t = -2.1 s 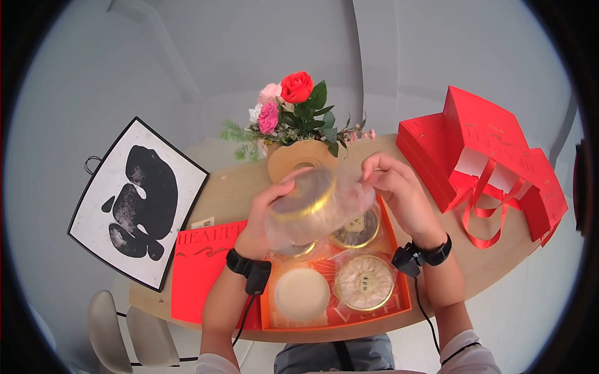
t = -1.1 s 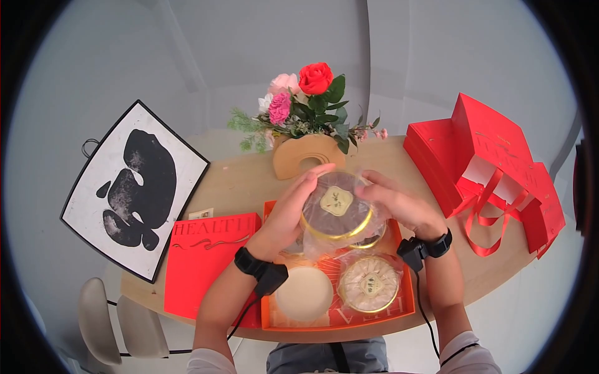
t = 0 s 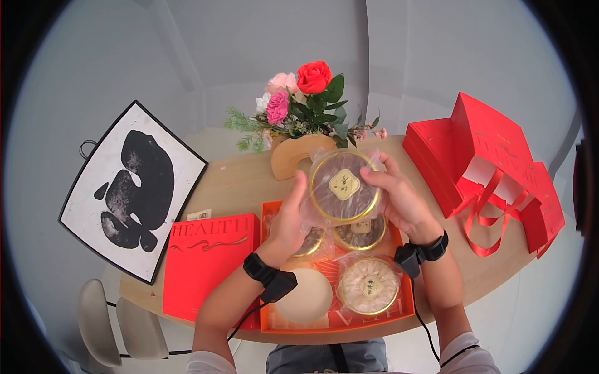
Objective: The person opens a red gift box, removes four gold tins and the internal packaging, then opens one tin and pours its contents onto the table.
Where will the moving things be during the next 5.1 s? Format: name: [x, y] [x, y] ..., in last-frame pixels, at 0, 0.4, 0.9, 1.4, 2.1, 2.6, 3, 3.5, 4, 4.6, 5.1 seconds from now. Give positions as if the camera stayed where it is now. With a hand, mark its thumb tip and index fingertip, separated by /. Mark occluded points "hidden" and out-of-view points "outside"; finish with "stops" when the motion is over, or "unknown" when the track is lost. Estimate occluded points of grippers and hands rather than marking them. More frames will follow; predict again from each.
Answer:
round gold-rimmed tin with dark contents: [344, 188] [338, 204] [340, 206] [350, 197] [348, 193] [339, 193] [345, 194] [339, 189] [346, 188] stops
clear plastic wrapper: [341, 191] [337, 199] [334, 202] [340, 195] [339, 191] [330, 191] [334, 191] [325, 188] [333, 197] [331, 204] [324, 208]
left hand: [297, 169]/[325, 174] [297, 179]/[310, 180] [284, 174]/[300, 182] [307, 180]/[311, 184] [305, 177]/[315, 178] [297, 179]/[310, 178] [299, 176]/[312, 173] [290, 181]/[301, 173] [300, 174]/[309, 179] [304, 185]/[304, 177] [328, 214]/[324, 181]
right hand: [365, 167]/[364, 156] [357, 182]/[353, 167] [360, 186]/[355, 169] [362, 177]/[367, 162] [375, 157]/[369, 158] [378, 182]/[366, 159] [360, 185]/[364, 162] [381, 162]/[358, 162] [367, 171]/[355, 166] [373, 181]/[367, 151] [368, 175]/[361, 154]

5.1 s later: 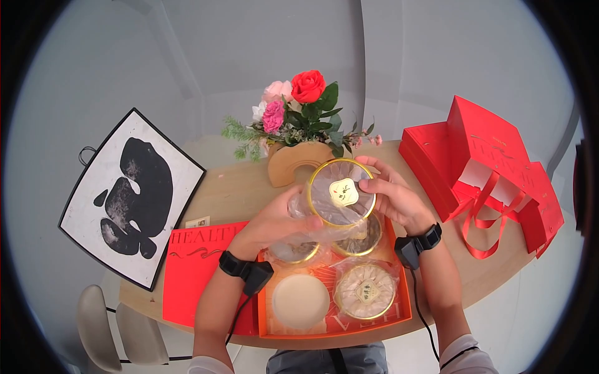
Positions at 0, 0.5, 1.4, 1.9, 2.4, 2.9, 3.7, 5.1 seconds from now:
round gold-rimmed tin with dark contents: [343, 193] [344, 197] [344, 195] [341, 201] [340, 201] [342, 202] [345, 212] [343, 207]
clear plastic wrapper: [320, 215] [305, 223] [300, 217] [302, 222] [302, 222] [304, 221] [299, 214] [303, 227]
left hand: [324, 221]/[320, 189] [302, 203]/[312, 202] [307, 205]/[312, 206] [318, 210]/[321, 209] [313, 208]/[317, 207] [314, 209]/[318, 208] [307, 202]/[311, 210] [315, 210]/[313, 218]
right hand: [363, 182]/[356, 161] [363, 176]/[351, 168] [365, 175]/[353, 163] [364, 181]/[350, 169] [367, 202]/[351, 187] [367, 205]/[351, 186] [369, 204]/[351, 192] [372, 206]/[354, 189]

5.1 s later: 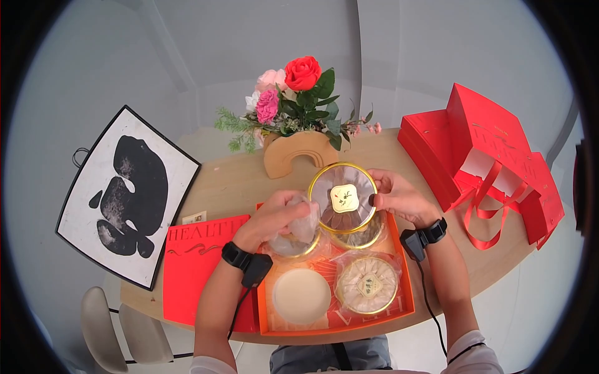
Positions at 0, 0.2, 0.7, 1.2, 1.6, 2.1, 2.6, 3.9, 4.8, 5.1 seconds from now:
left hand: [313, 203]/[312, 211] [307, 203]/[308, 208] [303, 193]/[308, 203] [306, 199]/[305, 209] [307, 195]/[307, 206] stops
right hand: [373, 197]/[353, 179] [371, 217]/[351, 171] [370, 229]/[352, 159] [369, 228]/[348, 166] unknown

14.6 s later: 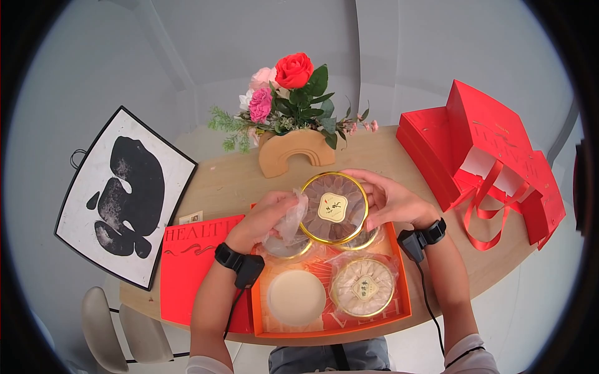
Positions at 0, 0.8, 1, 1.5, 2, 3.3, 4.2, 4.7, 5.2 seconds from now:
round gold-rimmed tin with dark contents: [332, 208] [333, 207] [333, 207] [333, 206] [334, 195] [329, 220] [335, 212] [332, 217] [322, 235]
clear plastic wrapper: [290, 220] [290, 220] [290, 220] [288, 225] [292, 222] [287, 223] [285, 221] [281, 223] [287, 246]
left hand: [299, 196]/[298, 208] [296, 197]/[302, 204] [297, 197]/[303, 205] [296, 196]/[303, 204] [296, 203]/[293, 211] [295, 208]/[299, 210] [290, 196]/[302, 200] [294, 229]/[297, 173] [309, 258]/[309, 175]

